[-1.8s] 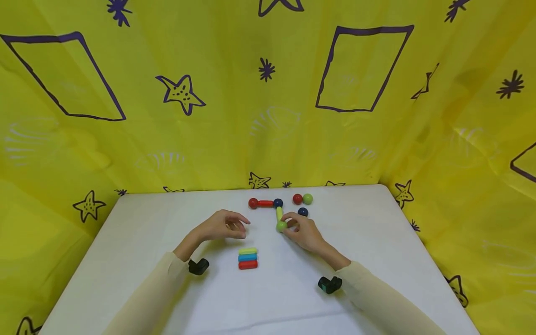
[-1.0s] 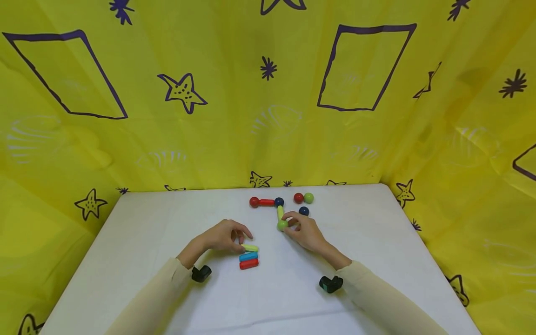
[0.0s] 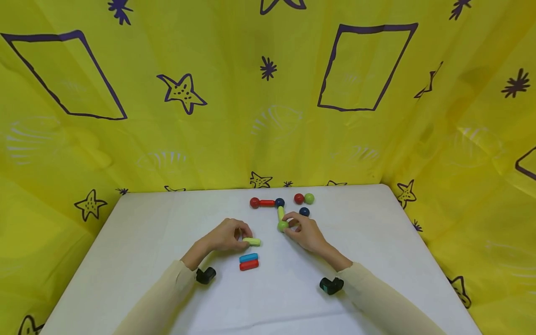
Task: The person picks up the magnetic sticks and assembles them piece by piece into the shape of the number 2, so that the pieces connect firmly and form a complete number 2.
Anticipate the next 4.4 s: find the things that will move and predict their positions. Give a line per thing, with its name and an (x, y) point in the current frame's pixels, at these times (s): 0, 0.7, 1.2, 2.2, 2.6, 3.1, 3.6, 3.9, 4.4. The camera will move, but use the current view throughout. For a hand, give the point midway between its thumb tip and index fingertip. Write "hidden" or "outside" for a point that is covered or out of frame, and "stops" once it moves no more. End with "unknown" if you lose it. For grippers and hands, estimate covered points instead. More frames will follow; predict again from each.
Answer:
light green magnetic stick: (251, 241) (257, 222) (265, 223) (273, 224) (273, 224) (275, 226) (279, 228) stops
left hand: (254, 243) (258, 226) (267, 226) (274, 226) (275, 226) (277, 228) (279, 224) (285, 205) (292, 194)

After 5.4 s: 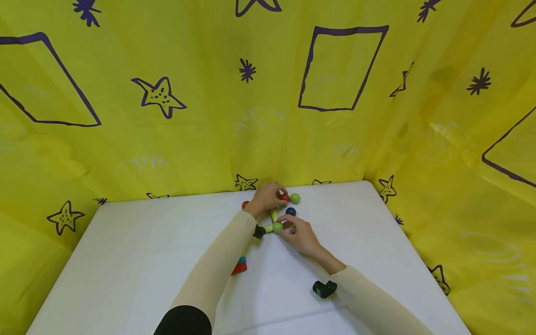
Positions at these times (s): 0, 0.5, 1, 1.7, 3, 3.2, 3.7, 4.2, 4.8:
red magnetic ball: (285, 198) (283, 197) (272, 190) (248, 210) (247, 230) stops
left hand: (291, 200) (288, 198) (278, 192) (254, 212) (253, 231) (255, 232) (255, 231) (254, 229) (252, 227)

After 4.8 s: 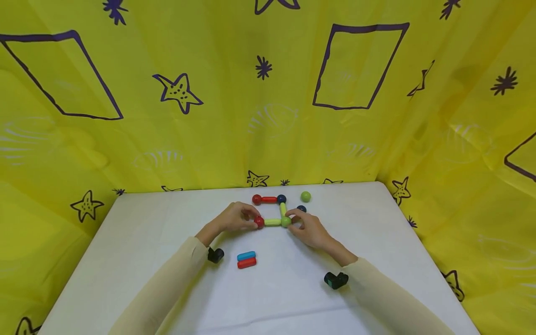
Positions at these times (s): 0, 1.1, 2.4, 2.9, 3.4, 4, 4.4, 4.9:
light blue magnetic stick: (246, 256) (246, 256) (243, 256) (243, 256) (245, 255) (255, 251) (265, 244) (273, 241)
right hand: (291, 222) (276, 229) (243, 259) (245, 259) (246, 260) (255, 254) (267, 246) (274, 241)

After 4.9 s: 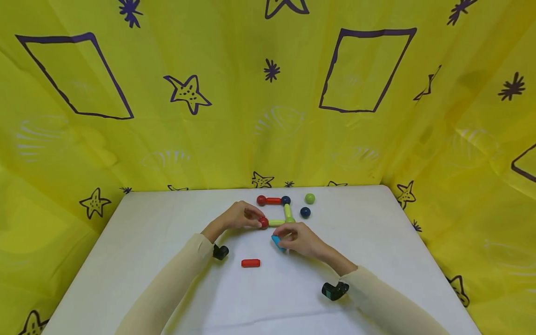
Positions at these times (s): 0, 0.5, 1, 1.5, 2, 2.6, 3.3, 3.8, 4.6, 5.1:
light blue magnetic stick: (277, 242) (274, 239) (270, 237) (267, 236) stops
right hand: (279, 241) (275, 237) (271, 233) (269, 233) (268, 234) (270, 233) (296, 227) (310, 222) (310, 211) (309, 212)

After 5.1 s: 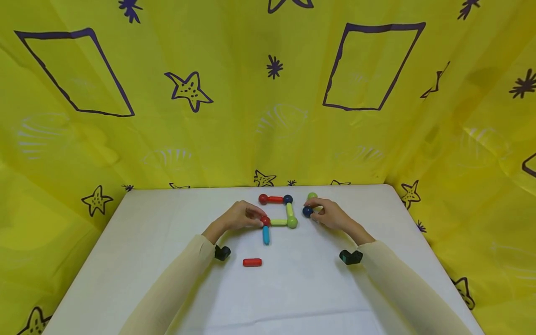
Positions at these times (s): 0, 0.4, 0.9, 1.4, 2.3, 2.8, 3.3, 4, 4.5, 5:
dark blue magnetic ball: (307, 211) (308, 211) (308, 211) (308, 213) (306, 214) (295, 224) (283, 237) (270, 247) (267, 248) (266, 248)
right hand: (312, 212) (312, 211) (312, 211) (312, 213) (311, 216) (300, 226) (287, 239) (273, 249) (269, 250) (268, 250)

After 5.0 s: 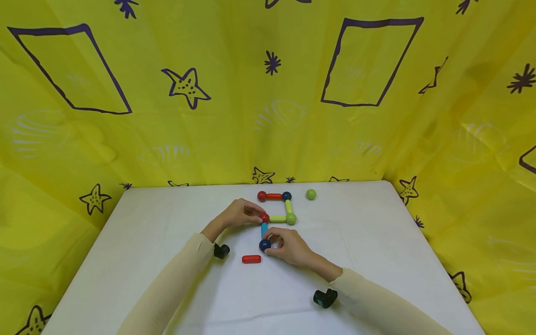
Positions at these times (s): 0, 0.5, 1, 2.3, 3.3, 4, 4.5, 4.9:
red magnetic stick: (251, 259) (251, 259) (251, 259) (251, 259) (251, 261) (258, 256) (274, 244) (286, 239)
right hand: (267, 247) (273, 247) (280, 247) (259, 259) (250, 265) (257, 258) (275, 246) (287, 241)

